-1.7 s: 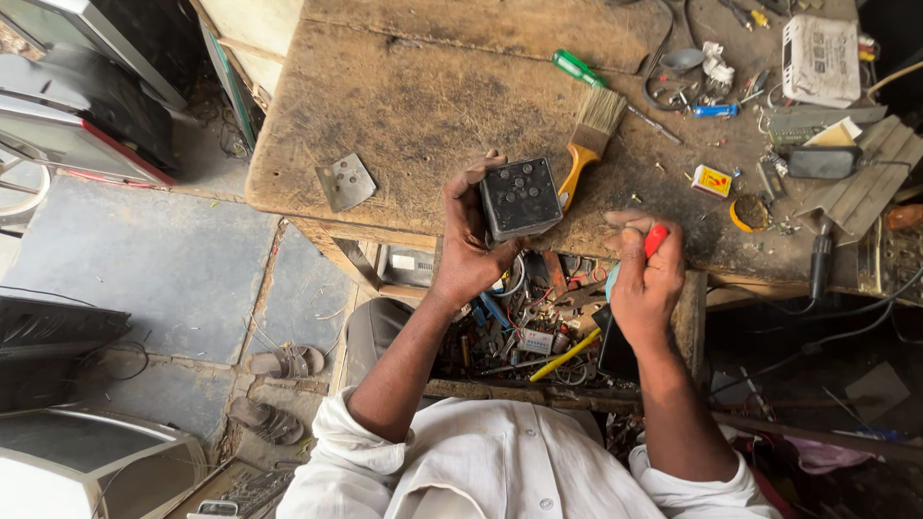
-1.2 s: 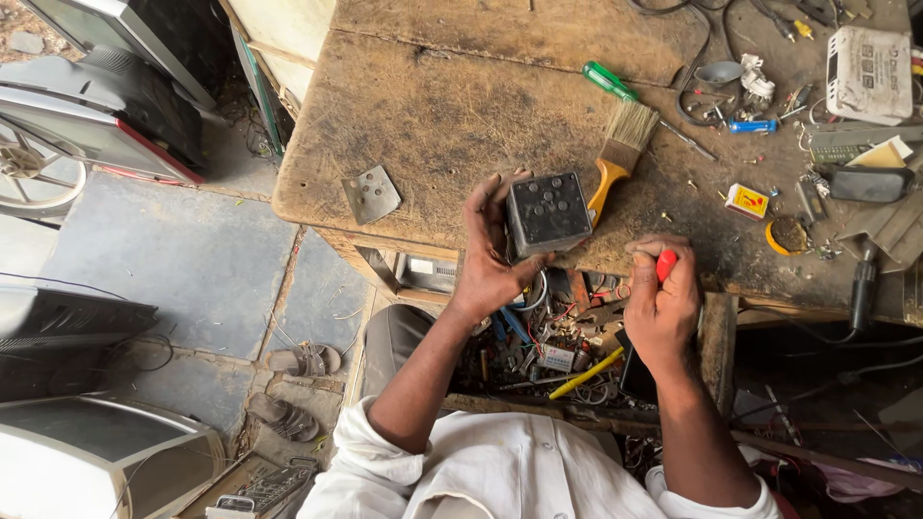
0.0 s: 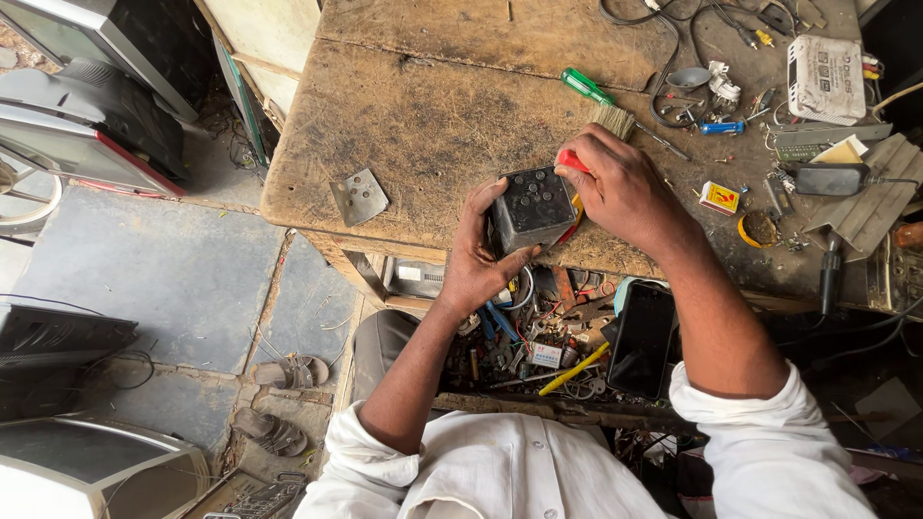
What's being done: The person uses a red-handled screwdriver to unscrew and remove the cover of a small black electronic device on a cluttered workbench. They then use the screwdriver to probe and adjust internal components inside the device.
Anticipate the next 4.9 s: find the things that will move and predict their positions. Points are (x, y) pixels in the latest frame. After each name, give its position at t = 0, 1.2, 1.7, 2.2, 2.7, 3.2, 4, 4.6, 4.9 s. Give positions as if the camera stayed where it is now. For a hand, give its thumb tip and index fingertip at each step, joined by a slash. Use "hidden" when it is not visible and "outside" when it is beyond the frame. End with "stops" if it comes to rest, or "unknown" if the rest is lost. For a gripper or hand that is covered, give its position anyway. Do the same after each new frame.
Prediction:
red-handled screwdriver: (571, 161) (628, 128) (600, 137) (594, 139) (585, 144) (587, 136) (582, 135) (575, 127) (584, 132)
right hand: (562, 173)/(571, 157) (596, 127)/(610, 102) (587, 144)/(603, 104) (580, 144)/(595, 102) (562, 148)/(574, 108) (558, 140)/(572, 87) (552, 145)/(570, 88) (558, 136)/(574, 74) (566, 141)/(575, 82)

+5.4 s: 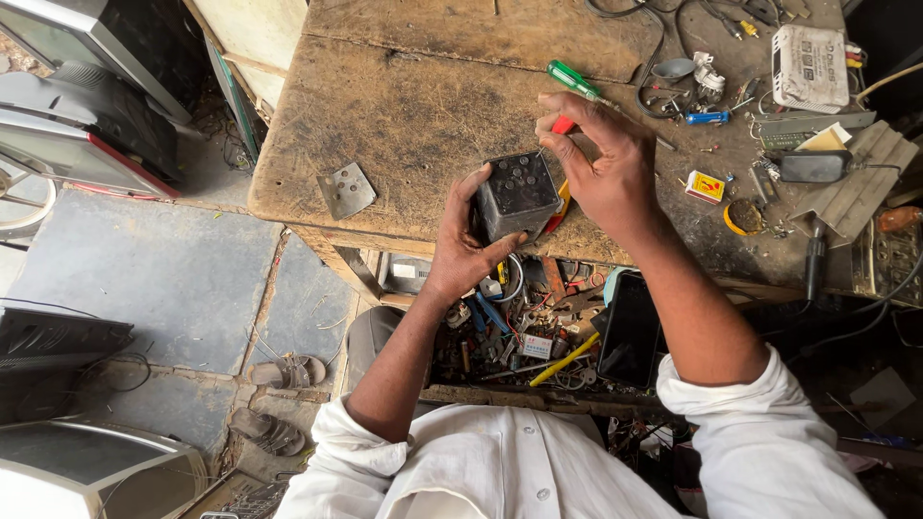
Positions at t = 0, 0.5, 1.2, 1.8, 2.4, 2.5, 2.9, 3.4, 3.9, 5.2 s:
small black speaker box: (518, 195) (513, 190) (528, 267) (549, 298) (554, 310) (547, 297) (535, 300) (558, 300) (562, 313) (539, 331)
red-handled screwdriver: (561, 127) (530, 325) (488, 346) stops
left hand: (525, 240)/(492, 163) (522, 230)/(476, 150) (502, 254)/(532, 250) (536, 391)/(518, 227) (539, 397)/(525, 240) (531, 362)/(514, 233) (464, 266)/(541, 287) (496, 277)/(543, 334) (525, 323)/(525, 293) (527, 369)/(512, 274)
right hand: (541, 130)/(544, 89) (529, 327)/(525, 300) (527, 345)/(582, 227) (538, 367)/(604, 248) (539, 384)/(606, 251) (550, 394)/(607, 248) (539, 365)/(582, 267) (594, 335)/(578, 286) (622, 308)/(555, 308) (617, 310)/(533, 327)

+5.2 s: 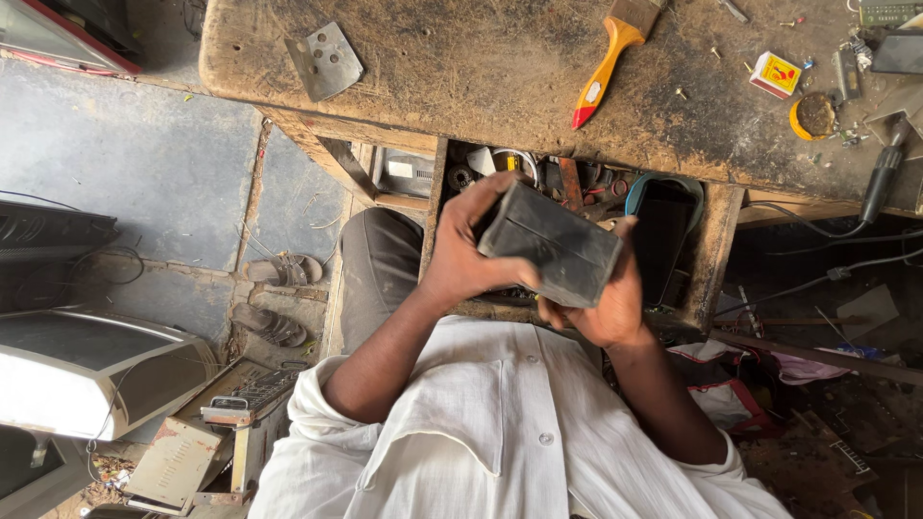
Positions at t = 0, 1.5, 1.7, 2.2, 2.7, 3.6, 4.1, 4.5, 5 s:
small black speaker box: (551, 245) (603, 224) (605, 223) (637, 207) (816, 154) hidden hidden hidden hidden
orange-handled paintbrush: (622, 35) (622, 35) (622, 35) (622, 35) (622, 35) (622, 35) (622, 35) (623, 25) outside
left hand: (537, 288)/(525, 180) (477, 199)/(504, 183) (489, 215)/(465, 176) (497, 229)/(459, 174) (502, 134)/(447, 65) (510, 69)/(468, 27) (503, 71)/(467, 41) (500, 64)/(464, 38) (503, 60)/(469, 38)
right hand: (639, 225)/(544, 240) (677, 227)/(606, 216) (677, 226)/(605, 218) (717, 222)/(649, 202) (904, 207)/(819, 167) unknown

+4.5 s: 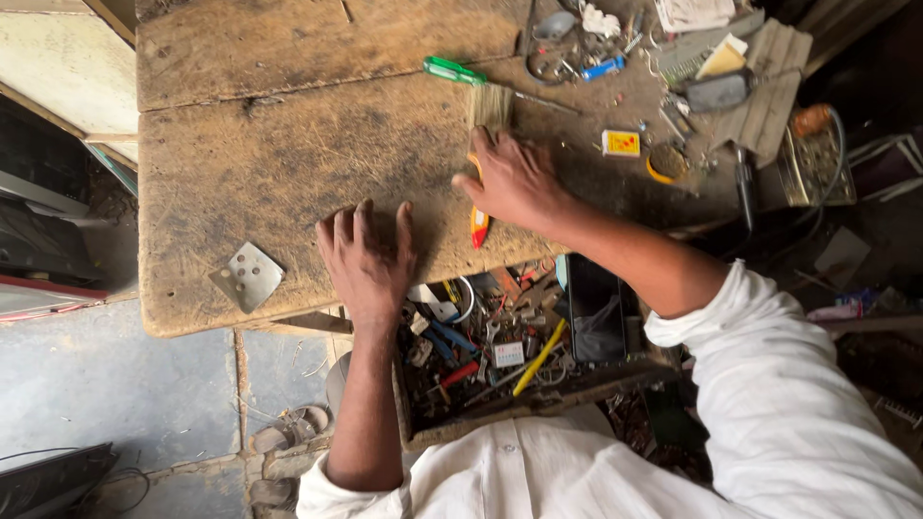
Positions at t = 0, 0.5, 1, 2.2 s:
orange-handled paintbrush: (485, 156) (576, 57) (639, 22) hidden
left hand: (405, 210)/(369, 202) (407, 206)/(373, 199) (403, 206)/(371, 201) (405, 345)/(341, 331)
right hand: (449, 173)/(475, 115) (571, 65)/(588, 33) (614, 39)/(625, 9) (654, 313)/(667, 294)

